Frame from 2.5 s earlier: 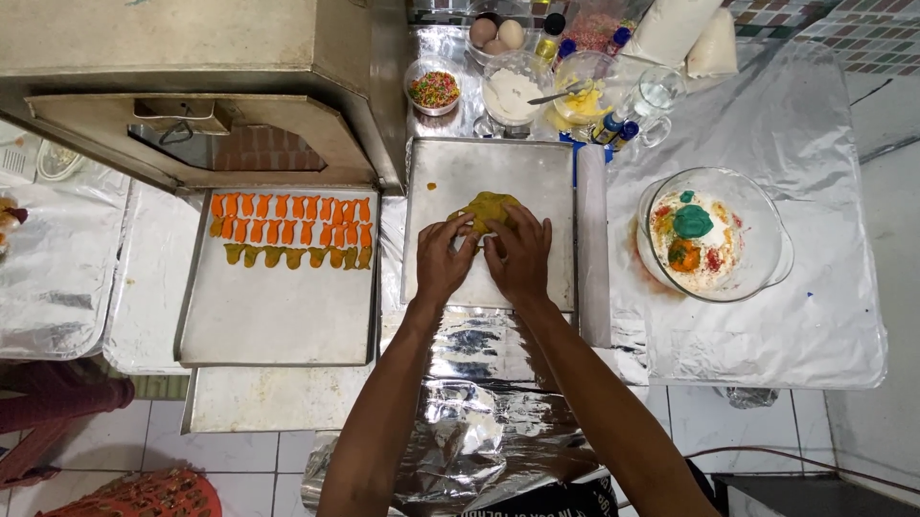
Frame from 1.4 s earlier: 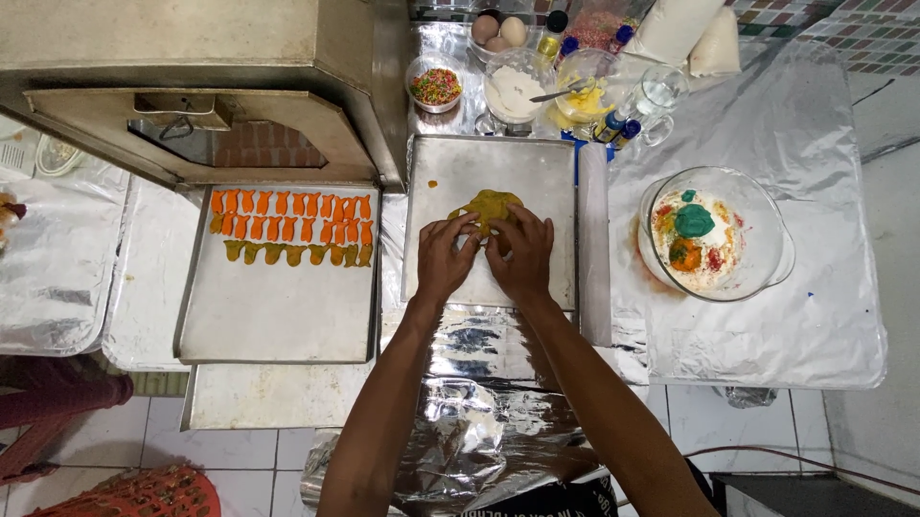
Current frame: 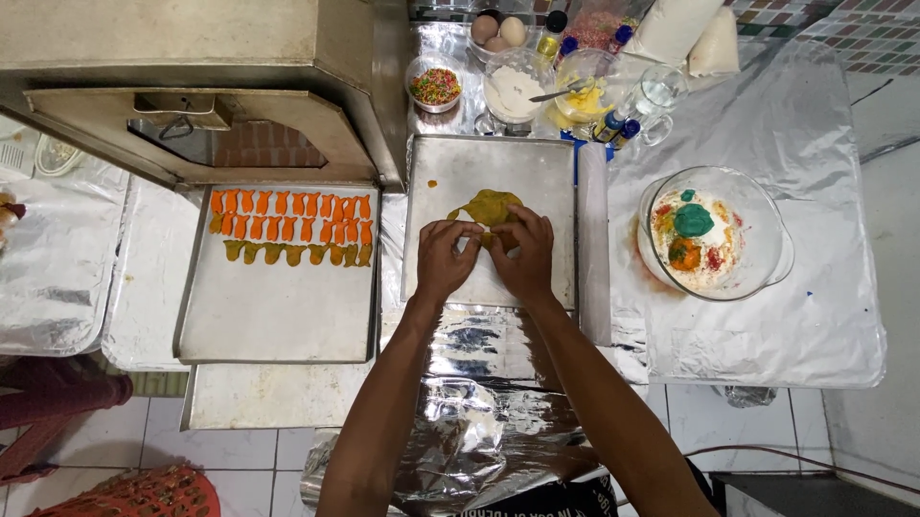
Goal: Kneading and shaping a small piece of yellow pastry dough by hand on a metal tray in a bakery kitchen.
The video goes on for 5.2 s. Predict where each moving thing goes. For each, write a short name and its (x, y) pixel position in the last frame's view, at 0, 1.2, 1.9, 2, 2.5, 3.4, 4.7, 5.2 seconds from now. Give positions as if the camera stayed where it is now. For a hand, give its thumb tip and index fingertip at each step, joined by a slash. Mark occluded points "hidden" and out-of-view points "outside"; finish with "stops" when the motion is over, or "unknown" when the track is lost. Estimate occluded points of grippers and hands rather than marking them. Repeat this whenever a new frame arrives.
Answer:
small shaped yellow dough piece: hidden (479, 233) (481, 231) (478, 229) (446, 216) (213, 242) (215, 249) (220, 248)
left hand: (475, 238)/(482, 232) (472, 235)/(480, 225) (476, 237)/(477, 224) (476, 236)/(476, 225) (447, 218)/(443, 208) (197, 240)/(199, 232) (221, 244)/(191, 239) (218, 246)/(208, 242)

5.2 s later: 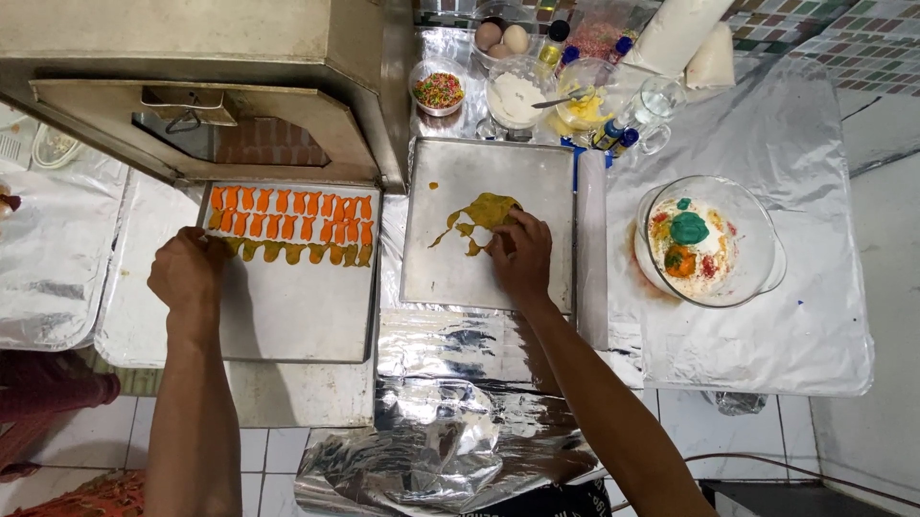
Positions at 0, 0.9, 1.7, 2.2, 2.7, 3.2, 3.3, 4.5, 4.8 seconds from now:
left hand: (216, 244)/(206, 239) (233, 231)/(210, 220) (477, 247)/(482, 239) (471, 245)/(475, 240) (471, 245)/(476, 239) (483, 255)/(487, 250) (484, 256)/(489, 251) (482, 254)/(490, 245) (480, 253)/(492, 242)
right hand: (497, 237)/(497, 228) (508, 233)/(505, 226) (516, 237)/(515, 218) (518, 229)/(511, 223) (509, 249)/(502, 244) (504, 258)/(499, 252) (504, 258)/(500, 251) (514, 258)/(516, 232) (531, 257)/(527, 228)

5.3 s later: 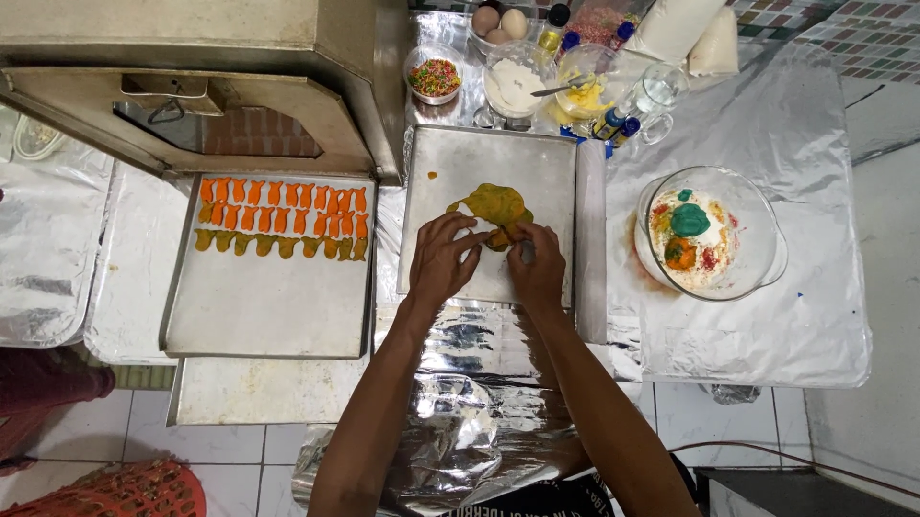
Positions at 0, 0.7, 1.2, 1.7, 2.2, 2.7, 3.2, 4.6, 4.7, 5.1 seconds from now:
left hand: (478, 245)/(490, 238) (479, 248)/(492, 239) (477, 249)/(493, 239) (478, 251)/(493, 238) (479, 252)/(495, 237) (482, 250)/(495, 238) (481, 252)/(495, 240) (481, 248)/(504, 226) stops
right hand: (520, 247)/(520, 226) (519, 248)/(522, 224) (511, 244)/(510, 227) (504, 243)/(505, 229) (509, 249)/(508, 227) (509, 249)/(504, 228) (517, 256)/(515, 223) (504, 261)/(501, 243) stops

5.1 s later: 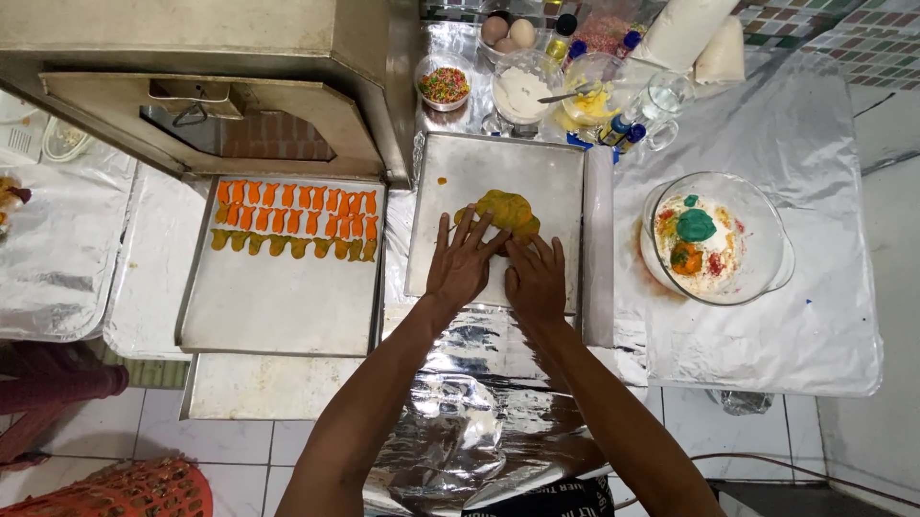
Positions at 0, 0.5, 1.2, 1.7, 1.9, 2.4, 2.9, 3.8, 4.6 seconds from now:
long grey-white roll: (598, 246) (598, 246) (598, 246) (598, 246) (598, 246) (598, 246) (601, 246) (627, 247) (627, 247)
left hand: (488, 252)/(510, 229) (490, 253)/(503, 237) (487, 255)/(501, 243) (483, 252)/(501, 240) (475, 250)/(491, 220) (476, 254)/(491, 231) (479, 254)/(492, 233) (491, 248)/(501, 238) (497, 250)/(498, 247)
right hand: (512, 265)/(507, 242) (517, 262)/(507, 240) (514, 261)/(501, 249) (514, 262)/(504, 250) (513, 260)/(509, 244) (496, 251)/(513, 235) (519, 239)/(536, 216) (525, 241)/(531, 215) (531, 239)/(534, 214)

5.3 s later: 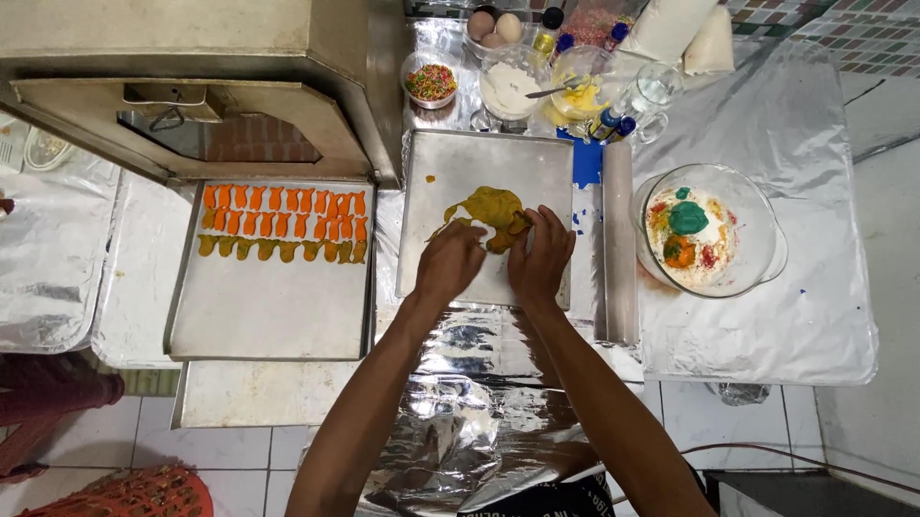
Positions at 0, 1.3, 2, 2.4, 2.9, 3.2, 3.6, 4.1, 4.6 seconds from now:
left hand: (479, 247)/(485, 236) (495, 230)/(500, 233) (490, 239)/(482, 231) (497, 247)/(491, 242) (495, 243)/(490, 240) (493, 232)/(495, 234) (484, 238)/(485, 231) stops
right hand: (526, 234)/(527, 211) (529, 235)/(528, 212) (525, 234)/(527, 211) (523, 235)/(526, 212) (523, 235)/(526, 211) (523, 235)/(528, 211) (524, 235)/(526, 212) (510, 238)/(504, 229) (503, 239)/(503, 232)

